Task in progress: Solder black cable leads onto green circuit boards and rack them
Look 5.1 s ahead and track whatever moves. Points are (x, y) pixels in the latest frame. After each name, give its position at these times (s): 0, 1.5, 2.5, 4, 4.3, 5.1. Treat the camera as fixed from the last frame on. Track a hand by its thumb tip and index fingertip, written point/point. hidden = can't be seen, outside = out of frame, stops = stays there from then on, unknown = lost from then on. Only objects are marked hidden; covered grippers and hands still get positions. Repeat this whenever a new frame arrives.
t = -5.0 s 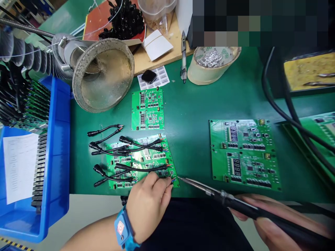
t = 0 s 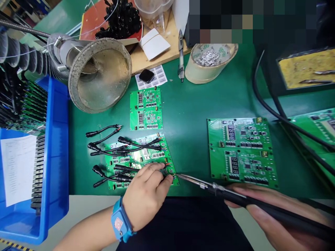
green circuit board with black leads: (156, 159) (156, 159) (167, 162) (165, 175) (162, 180) (160, 180)
left hand: (169, 183)/(174, 178) (166, 182)/(170, 173) (153, 160)/(159, 148) (146, 173)/(154, 158) (147, 177)/(152, 159) (152, 158)/(148, 143)

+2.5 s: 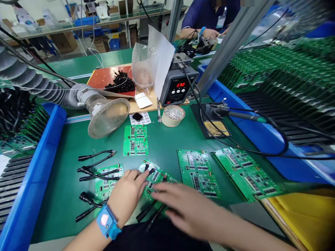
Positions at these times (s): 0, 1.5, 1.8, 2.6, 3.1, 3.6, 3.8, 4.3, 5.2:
green circuit board with black leads: (156, 184) (154, 198) (153, 204) (151, 203) (157, 204) stops
green circuit board with black leads: (107, 185) (107, 185) (107, 185) (107, 185) (105, 201) (112, 227) (114, 220) (107, 224) (122, 228)
left hand: (144, 182)/(149, 172) (138, 197)/(144, 182) (140, 199)/(143, 182) (143, 181)/(140, 167) (118, 177)/(122, 171) (99, 209)/(102, 193) (99, 215)/(99, 196) (76, 180)/(101, 169) (105, 190)/(103, 187)
right hand: (167, 203)/(157, 192) (165, 211)/(153, 205) (165, 204)/(157, 192) (147, 195)/(147, 179) (108, 217)/(106, 194) (114, 201)/(115, 205) (115, 180)/(127, 175) (113, 240)/(113, 198) (150, 239)/(137, 208)

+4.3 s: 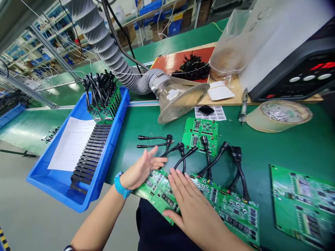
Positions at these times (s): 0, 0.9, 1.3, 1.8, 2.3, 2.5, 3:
green circuit board with black leads: (225, 208) (225, 208) (226, 210) (246, 224) (158, 220) (104, 176) (98, 124)
green circuit board with black leads: (162, 194) (219, 214) (249, 217) outside hidden (53, 205) (93, 128)
left hand: (145, 148)/(159, 147) (174, 165)/(167, 163) (198, 184)/(184, 168) (248, 233)/(239, 201) outside/(152, 202) (83, 188)/(92, 159) (83, 118)/(83, 115)
right hand: (163, 209)/(167, 176) (214, 234)/(211, 197) (251, 236)/(244, 200) outside/(275, 182) (192, 156)/(159, 153) (129, 152)/(128, 146) (99, 120)/(102, 117)

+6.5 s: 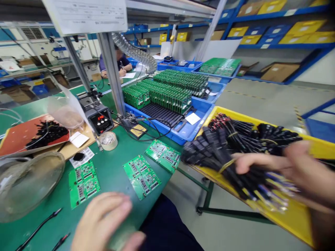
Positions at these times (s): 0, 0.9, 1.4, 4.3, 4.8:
bundle of black cables with yellow tips: (233, 166) (121, 226) (118, 228) (29, 250) (29, 250)
yellow rubber band: (227, 165) (151, 215) (108, 244) hidden hidden
left hand: (130, 223)/(132, 203) outside/(132, 239) outside/(128, 226) (110, 243)/(119, 210) (107, 242)/(107, 208)
right hand: (288, 141)/(240, 168) (131, 244)/outside (117, 235)/(110, 243) unknown

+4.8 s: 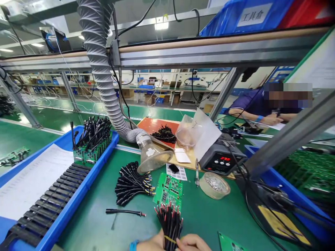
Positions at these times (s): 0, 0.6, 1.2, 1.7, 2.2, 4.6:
bundle of black cables with red tips: (170, 227) (174, 244) outside outside (142, 235) (122, 212)
yellow rubber band: hidden hidden outside outside (174, 236) hidden
left hand: outside/(184, 231) outside/(185, 249) outside outside (145, 234)/(160, 226) (119, 222)/(128, 200)

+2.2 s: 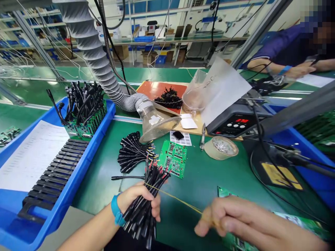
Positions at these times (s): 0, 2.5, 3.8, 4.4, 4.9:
green circuit board without leads: (173, 159) (173, 159) (173, 206) (174, 212) (175, 212)
green circuit board without leads: (306, 229) hidden (324, 248) (243, 208) (250, 188)
bundle of black cables with red tips: (147, 201) (126, 180) (126, 173) stops
left hand: (150, 200)/(165, 191) (124, 187)/(130, 170) (173, 239)/(185, 233) (175, 245)/(181, 241) (178, 248)/(181, 239)
right hand: (211, 211)/(216, 230) (211, 48)/(203, 58) outside/(305, 241) (233, 211)/(250, 199) (204, 170)/(205, 165)

